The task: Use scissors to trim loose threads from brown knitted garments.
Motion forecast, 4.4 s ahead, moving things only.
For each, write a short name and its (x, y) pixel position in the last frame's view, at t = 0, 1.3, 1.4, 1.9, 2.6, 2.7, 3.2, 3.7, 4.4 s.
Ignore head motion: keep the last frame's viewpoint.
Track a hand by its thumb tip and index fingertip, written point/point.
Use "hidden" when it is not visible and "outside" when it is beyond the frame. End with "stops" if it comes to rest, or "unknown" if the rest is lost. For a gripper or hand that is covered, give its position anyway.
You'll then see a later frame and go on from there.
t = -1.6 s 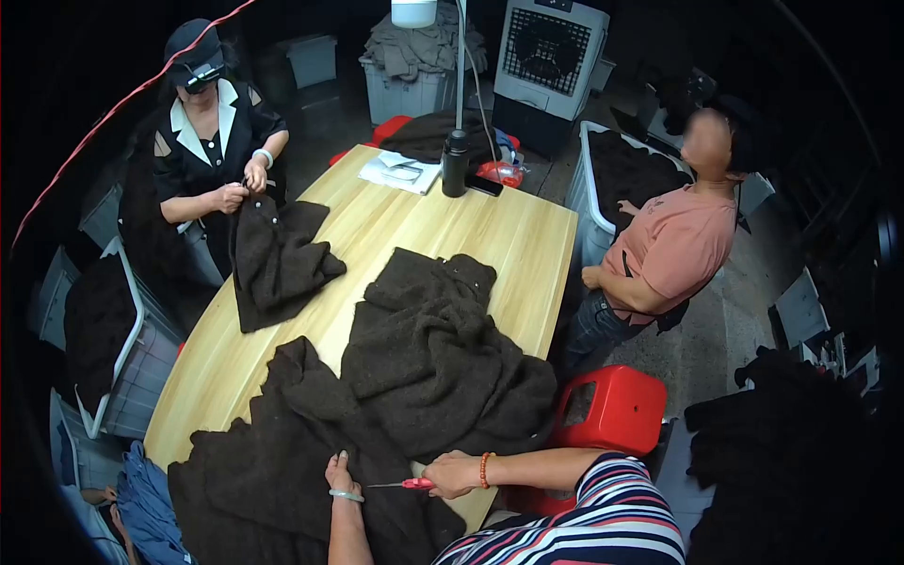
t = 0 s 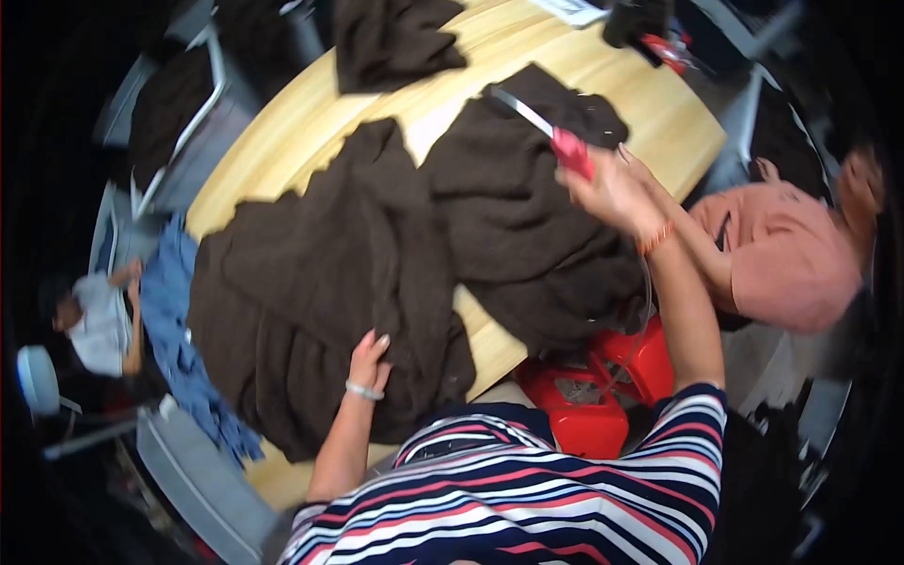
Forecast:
red-handled thread trimming scissors: (555, 137) (434, 352) (433, 357) (442, 319) (441, 326) (449, 337) (464, 381) (507, 230) (483, 298)
brown knitted garment: (364, 254) (378, 266) (378, 266) (381, 259) (381, 262) (378, 268) (370, 275) (436, 215) (515, 238)
left hand: (387, 339)/(392, 322) (393, 321)/(394, 317) (392, 321)/(394, 316) (389, 269)/(382, 264) (396, 281)/(396, 279) (397, 299)/(396, 296) (355, 348)/(345, 340) (554, 330)/(554, 317) (344, 354)/(324, 336)
right hand: (560, 171)/(567, 168) (453, 385)/(464, 371) (452, 384)/(463, 370) (457, 344)/(467, 332) (463, 346)/(472, 333) (468, 363)/(478, 350) (484, 398)/(490, 383) (562, 241)/(572, 221) (500, 325)/(488, 293)

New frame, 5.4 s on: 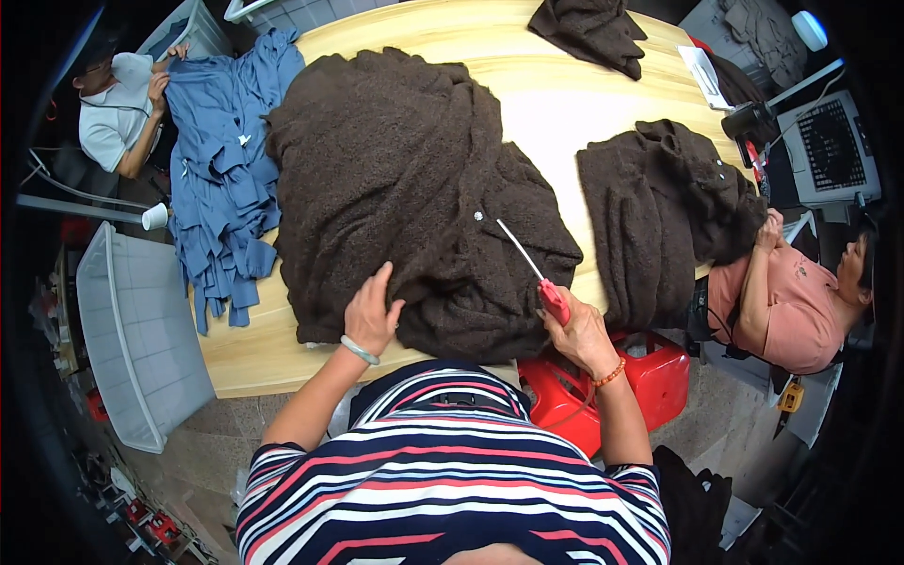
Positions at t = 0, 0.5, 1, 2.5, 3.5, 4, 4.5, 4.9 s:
red-handled thread trimming scissors: (542, 281) (513, 307) (482, 315) (519, 216) (490, 222) (521, 312) (504, 325) (495, 341)
brown knitted garment: (421, 219) (414, 229) (414, 218) (434, 219) (441, 226) (429, 226) stops
left hand: (401, 301)/(397, 269) (371, 256)/(387, 246) (400, 234)/(413, 229) (448, 265)/(452, 265) (450, 306)/(454, 295) (429, 268)/(444, 264) stops
right hand: (546, 313)/(547, 290) (523, 338)/(522, 312) (506, 344)/(505, 317) (520, 256)/(530, 233) (495, 266)/(502, 254) (530, 339)/(543, 322) (515, 359)/(530, 346) (512, 369)/(526, 354)

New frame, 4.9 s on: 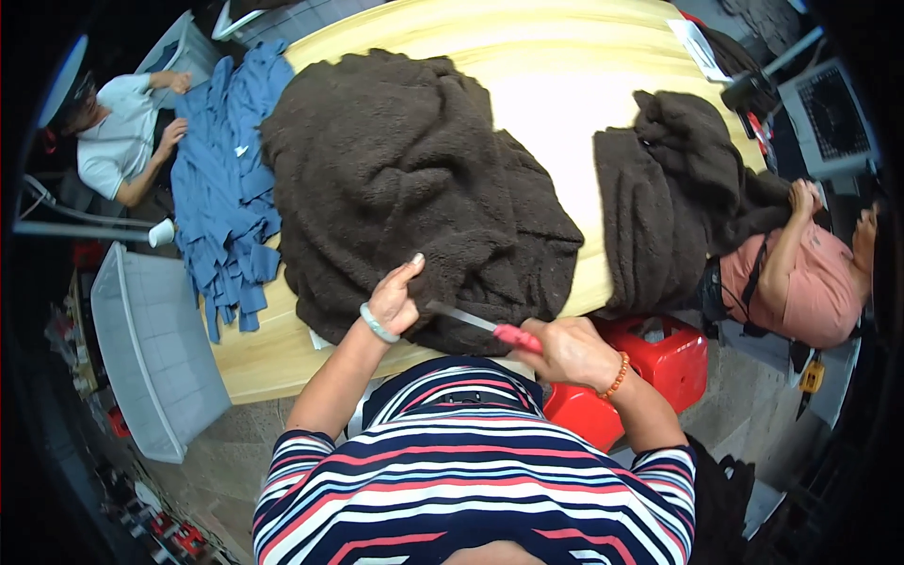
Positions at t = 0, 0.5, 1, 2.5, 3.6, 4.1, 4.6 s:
red-handled thread trimming scissors: (497, 331) (530, 275) (500, 261) (540, 287) (508, 292) (544, 280) (542, 296)
brown knitted garment: (427, 215) (401, 236) (398, 231) (461, 208) stops
left hand: (423, 257)/(441, 254) (450, 346)/(467, 332) (296, 293)/(299, 290) (462, 279)/(449, 263) (432, 274)/(422, 271) (465, 296)/(425, 277) (451, 277)/(449, 275)
right hand: (516, 358)/(531, 343) (533, 311)/(540, 300) (509, 296)/(514, 283) (565, 306)/(568, 289) (543, 304)/(551, 289) (569, 301)/(574, 284) (572, 308)/(581, 297)

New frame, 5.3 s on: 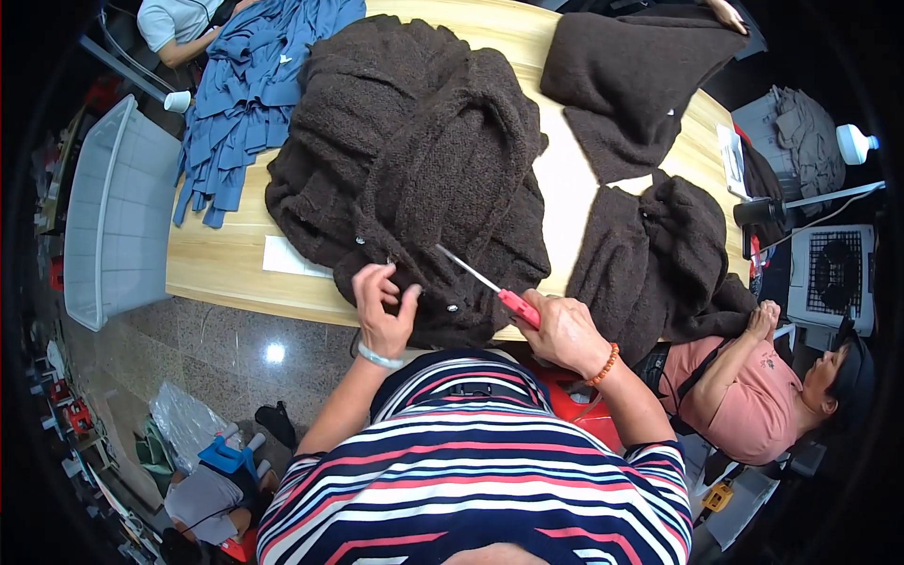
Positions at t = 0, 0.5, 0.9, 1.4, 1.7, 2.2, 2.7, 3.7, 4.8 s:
red-handled thread trimming scissors: (500, 292) (511, 314) (510, 319) (513, 310) (530, 308) (533, 305) (543, 305) (519, 223) (565, 222)
brown knitted garment: (446, 198) (444, 199) (450, 200) (450, 198) (447, 194) (444, 198) (453, 189) (467, 181) (462, 171)
left hand: (414, 287)/(395, 263) (440, 275)/(436, 258) (439, 273)/(438, 270) (429, 284)/(429, 263) (441, 330)/(442, 303) (425, 318)/(426, 309) (456, 252)/(462, 246) (481, 236)/(488, 233) (468, 232)/(473, 220)
right hand: (518, 320)/(529, 313) (534, 337)/(540, 326) (533, 341)/(540, 330) (536, 334)/(545, 325) (547, 334)/(554, 325) (549, 331)/(558, 321) (562, 332)/(572, 325) (523, 265)/(524, 234) (562, 254)/(565, 243)

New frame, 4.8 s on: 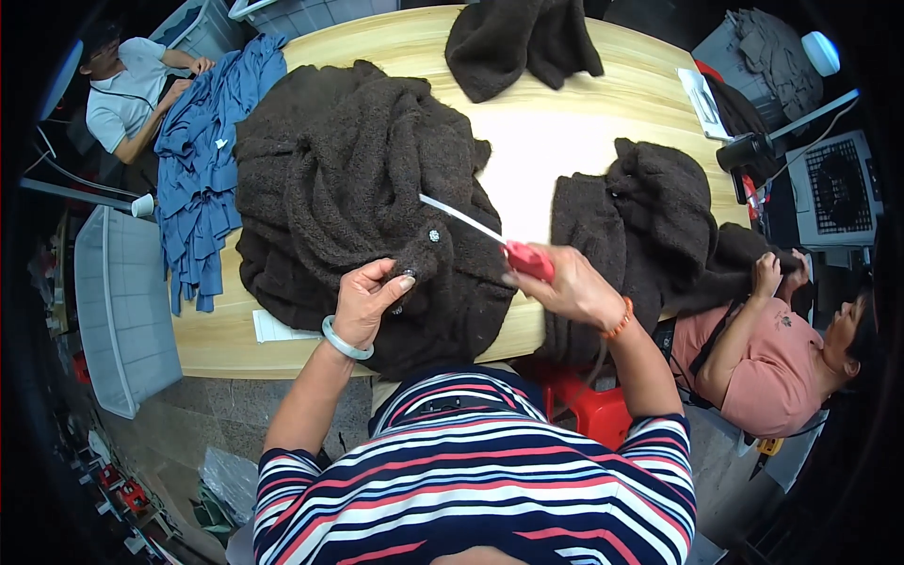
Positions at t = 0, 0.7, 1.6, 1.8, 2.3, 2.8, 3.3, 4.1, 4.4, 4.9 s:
red-handled thread trimming scissors: (506, 244) (489, 303) (488, 291) (492, 285) (504, 287) (498, 275) (456, 230) (477, 174) (488, 282) (486, 291)
brown knitted garment: (388, 223) (399, 225) (397, 224) (403, 227) (405, 237) (396, 235) (400, 244) (404, 236) (391, 248) (396, 232)
left hand: (409, 282)/(413, 267) (401, 272)/(404, 262) (400, 256)/(400, 248) (416, 263)/(413, 257) (432, 259)/(421, 250) (411, 256)/(414, 249) (421, 295)/(417, 277) (395, 289)/(392, 284) (401, 266)/(394, 267) (403, 250)/(410, 249)
right hand: (508, 281)/(513, 264) (515, 324)/(531, 313) (507, 319)/(522, 307) (510, 312)/(526, 302) (523, 312)/(536, 301) (512, 307)/(523, 292) (459, 268)/(463, 265) (477, 216)/(486, 215) (503, 307)/(516, 289) (504, 317)/(513, 301)

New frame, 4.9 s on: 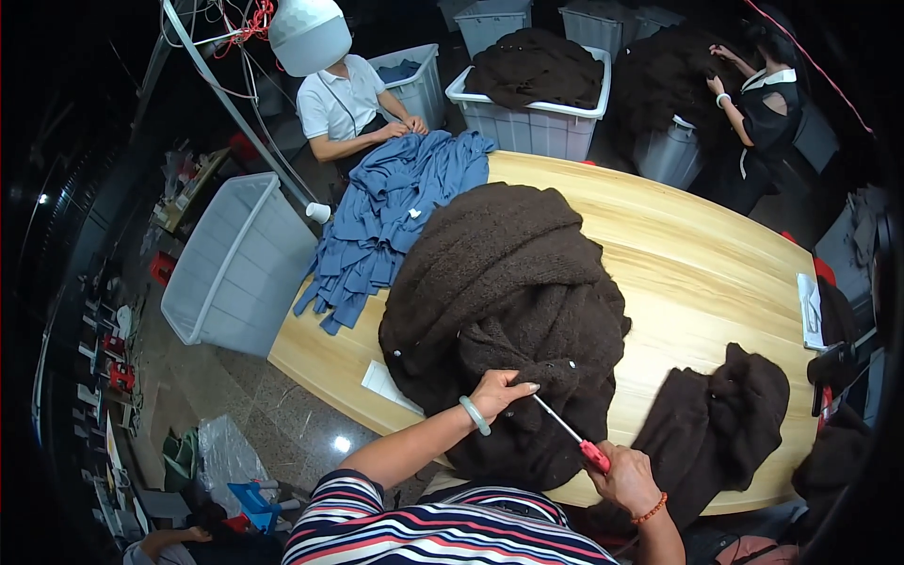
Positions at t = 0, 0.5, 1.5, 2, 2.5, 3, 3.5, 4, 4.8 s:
red-handled thread trimming scissors: (582, 444) (566, 412) (576, 448) (596, 441) (607, 456) (604, 433) (597, 431) (577, 433) (584, 413)
brown knitted garment: (534, 370) (535, 376) (533, 380) (543, 379) (538, 376) (558, 386) (505, 386) (521, 398) (516, 386)
left hand: (533, 386)/(538, 387) (549, 436)/(549, 426) (525, 371)/(533, 367) (541, 425)/(544, 386) (546, 394)/(559, 390) (497, 335)/(512, 322) (419, 389)/(399, 374) (439, 434)/(446, 417) (500, 401)/(533, 368)
right hand: (586, 468)/(598, 459) (561, 441)/(565, 421) (585, 473)/(596, 465) (596, 465)/(608, 461) (611, 481)/(621, 479) (597, 458)/(612, 456) (590, 453)/(602, 452) (573, 457)/(585, 452) (574, 436)/(584, 436)

